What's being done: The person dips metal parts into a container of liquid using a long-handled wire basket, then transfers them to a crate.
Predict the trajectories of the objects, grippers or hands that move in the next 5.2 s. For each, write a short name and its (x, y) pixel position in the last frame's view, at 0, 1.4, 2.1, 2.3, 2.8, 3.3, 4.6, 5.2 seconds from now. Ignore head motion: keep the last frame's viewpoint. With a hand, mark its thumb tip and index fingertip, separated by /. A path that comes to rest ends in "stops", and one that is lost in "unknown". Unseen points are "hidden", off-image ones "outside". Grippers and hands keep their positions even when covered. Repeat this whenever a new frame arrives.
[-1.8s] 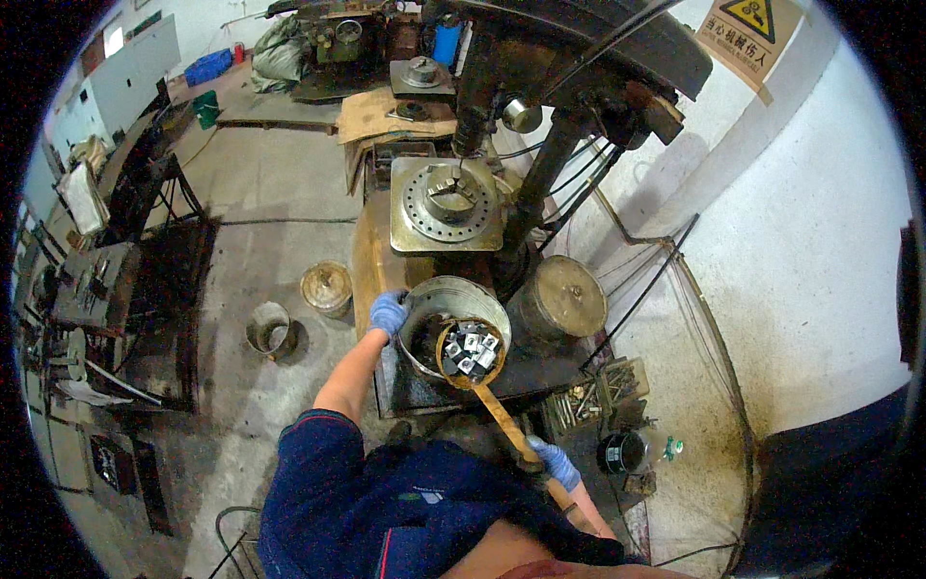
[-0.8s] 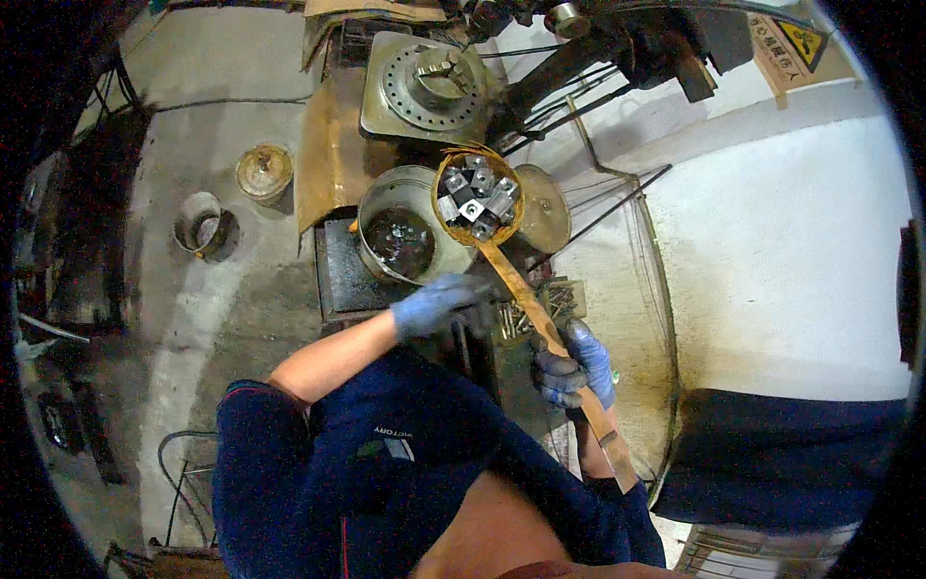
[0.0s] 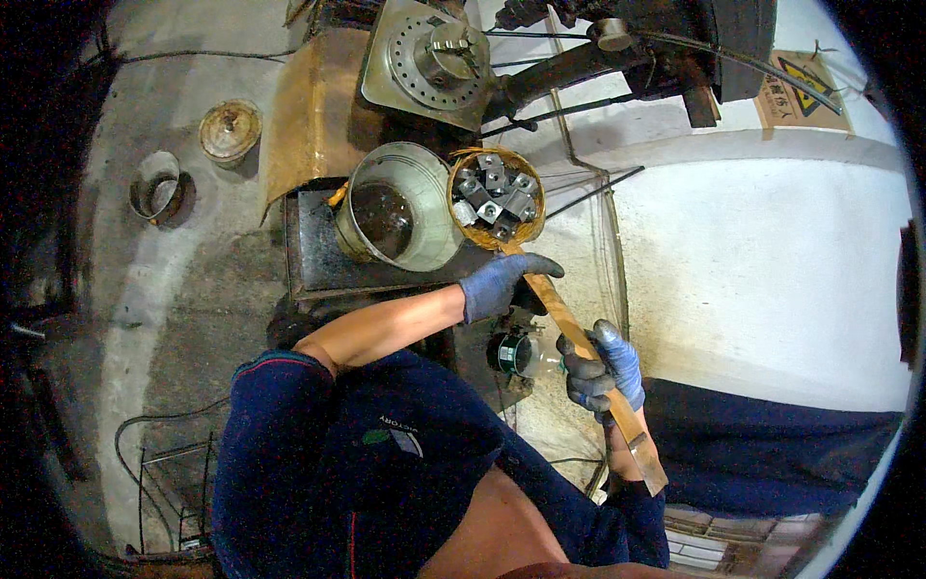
long-handled woven basket scoop: (544, 289) (527, 303) (528, 299) (528, 302) (522, 294) (531, 300) hidden hidden
batch of square metal parts: (495, 197) (480, 221) (478, 225) (480, 241) (494, 252) (521, 236) hidden hidden
left hand: (542, 269)/(557, 271) (537, 288)/(538, 295) (526, 273)/(531, 280) (522, 277)/(527, 285) (528, 281)/(528, 275) (527, 261)/(535, 251) (125, 534)/(122, 523) unknown
right hand: (601, 321)/(574, 346) (590, 327)/(563, 347) (582, 315)/(559, 334) (578, 314)/(557, 337) (573, 304)/(557, 329) (596, 345)/(569, 371) unknown

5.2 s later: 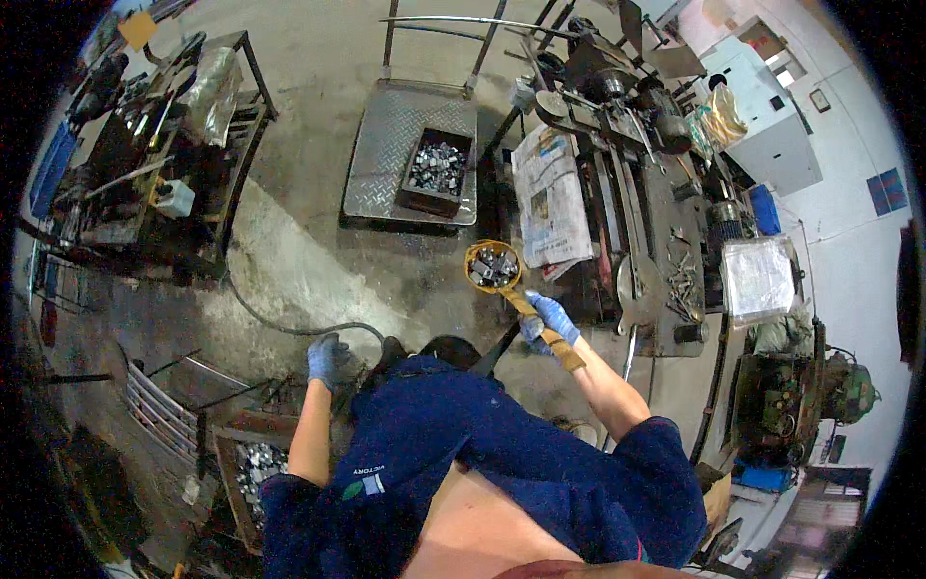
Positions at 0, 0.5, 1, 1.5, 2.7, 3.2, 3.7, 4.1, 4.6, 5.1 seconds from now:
long-handled woven basket scoop: (518, 301) (478, 173) (457, 134) (454, 124) (240, 265) (255, 346) (247, 365) (174, 528) outside (263, 577)
batch of square metal parts: (493, 266) (466, 153) (438, 136) (438, 136) hidden hidden hidden hidden hidden hidden
left hand: (335, 341)/(338, 338) (313, 353)/(318, 356) (334, 271)/(335, 272) (340, 299)/(339, 298) (465, 459)/(464, 457) (497, 454)/(492, 457) (508, 487)/(505, 485) (482, 539)/(480, 537) outside outside
right hand: (530, 294)/(523, 307) (477, 170)/(475, 181) (456, 152)/(470, 159) (453, 152)/(466, 159) (262, 285)/(279, 280) (289, 370)/(293, 362) (263, 363)/(267, 352) (199, 521)/(219, 525) outside outside/(301, 577)

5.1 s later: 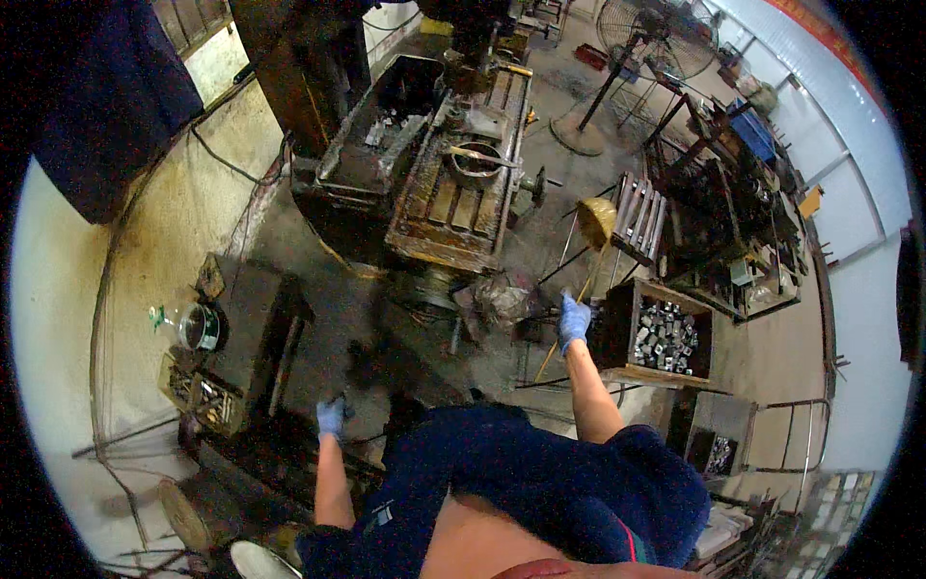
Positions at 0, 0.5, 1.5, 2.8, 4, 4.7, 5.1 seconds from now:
long-handled woven basket scoop: (590, 268) (544, 275) (500, 257) (430, 254) (425, 258) (424, 255) (425, 249)
small square metal block: hidden hidden (391, 143) (454, 180) (457, 212) (458, 207) (457, 201)
left hand: (337, 399)/(335, 398) (319, 204)/(322, 191) (384, 152)/(396, 152) (458, 180)/(479, 166) (383, 145)/(388, 140) (376, 156)/(383, 156) (382, 161)/(385, 156)
right hand: (564, 291)/(562, 305) (533, 300)/(528, 317) (452, 304)/(426, 307) (434, 303)/(402, 305) (416, 305)/(389, 300) (419, 296)/(390, 297) (422, 290)/(393, 291)

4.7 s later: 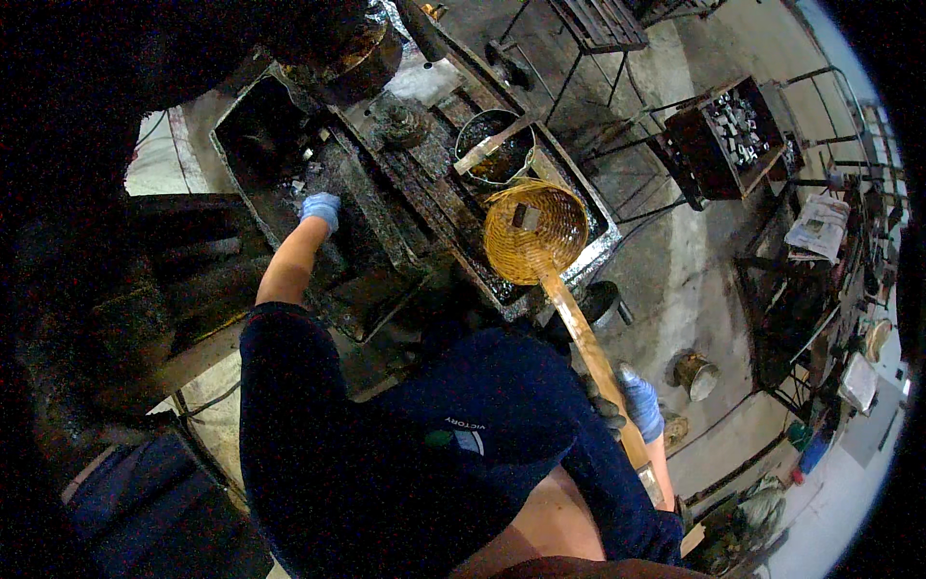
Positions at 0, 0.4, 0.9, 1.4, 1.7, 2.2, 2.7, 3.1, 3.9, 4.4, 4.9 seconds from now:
few small metal blocks: hidden hidden hidden (335, 208) (335, 191) (350, 202) (544, 221) (542, 216) (539, 219) (539, 220) hidden
small square metal block: hidden hidden hidden hidden hidden hidden hidden hidden (387, 241) (435, 209) (540, 232)
left hand: (328, 222)/(330, 210) (341, 218)/(333, 209) (344, 214)/(344, 208) (341, 216)/(345, 207) (345, 205)/(344, 195) (370, 196)/(368, 184) (413, 172)/(406, 154) (368, 254)/(371, 247) (385, 243)/(384, 243) (451, 220)/(445, 192) (303, 150)/(289, 138)
right hand: (623, 366)/(595, 385) (625, 363)/(595, 381) (620, 363)/(593, 383) (614, 345)/(589, 355) (611, 339)/(582, 353) (611, 338)/(588, 347) (621, 333)/(589, 359) (623, 335)/(592, 350) (616, 340)/(584, 346) (610, 333)/(582, 349) (608, 341)/(580, 356)

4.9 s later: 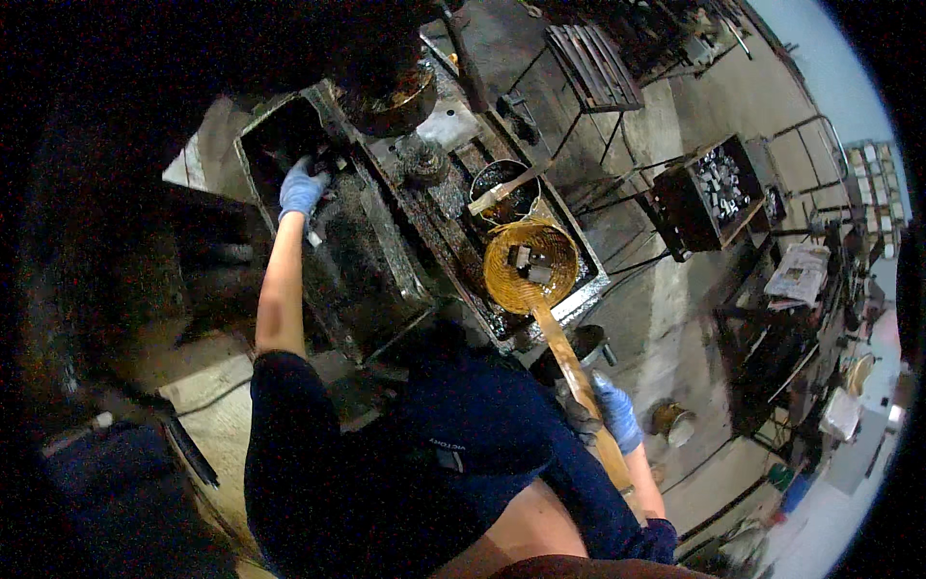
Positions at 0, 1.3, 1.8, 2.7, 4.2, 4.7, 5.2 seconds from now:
handful of square metal parts: hidden hidden (298, 175) (521, 269) stops
left hand: (321, 175)/(309, 161) (331, 161)/(326, 156) (312, 164)/(305, 152) (383, 183)/(375, 155) (315, 242)/(315, 219) stops
right hand: (597, 374)/(571, 388) (587, 386)/(555, 408) (584, 378)/(556, 402) (596, 361)/(567, 380) (586, 376)/(551, 396) stops

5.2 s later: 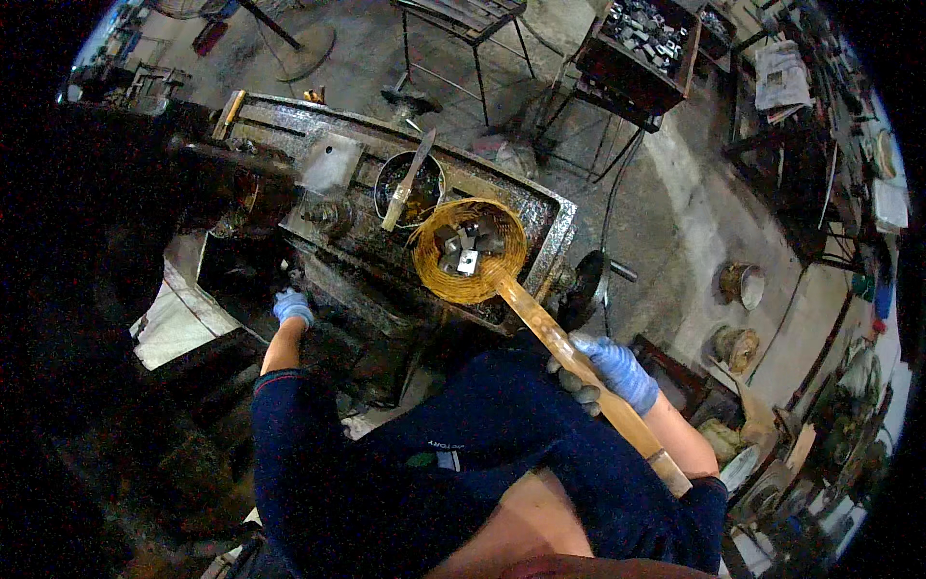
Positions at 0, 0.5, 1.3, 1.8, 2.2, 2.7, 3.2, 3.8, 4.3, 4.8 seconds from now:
handful of square metal parts: hidden hidden (298, 275) (298, 286) (301, 283) (291, 289) (371, 284) (469, 253) (467, 246) (475, 243)
left hand: (308, 311)/(297, 295) (311, 307)/(299, 291) (310, 300)/(306, 275) (316, 295)/(308, 283) (315, 288)/(309, 278) (296, 280)/(287, 273) (381, 300)/(364, 270) (306, 268)/(294, 251) (301, 270)/(275, 260) (303, 265)/(281, 263)
right hand: (576, 333)/(561, 370) (575, 334)/(555, 368) (572, 334)/(555, 367) (568, 332)/(552, 365) (571, 331)/(555, 364) (572, 321)/(562, 357) (575, 308)/(560, 339) (573, 310)/(559, 339) (578, 311)/(564, 340) (573, 324)/(558, 353)

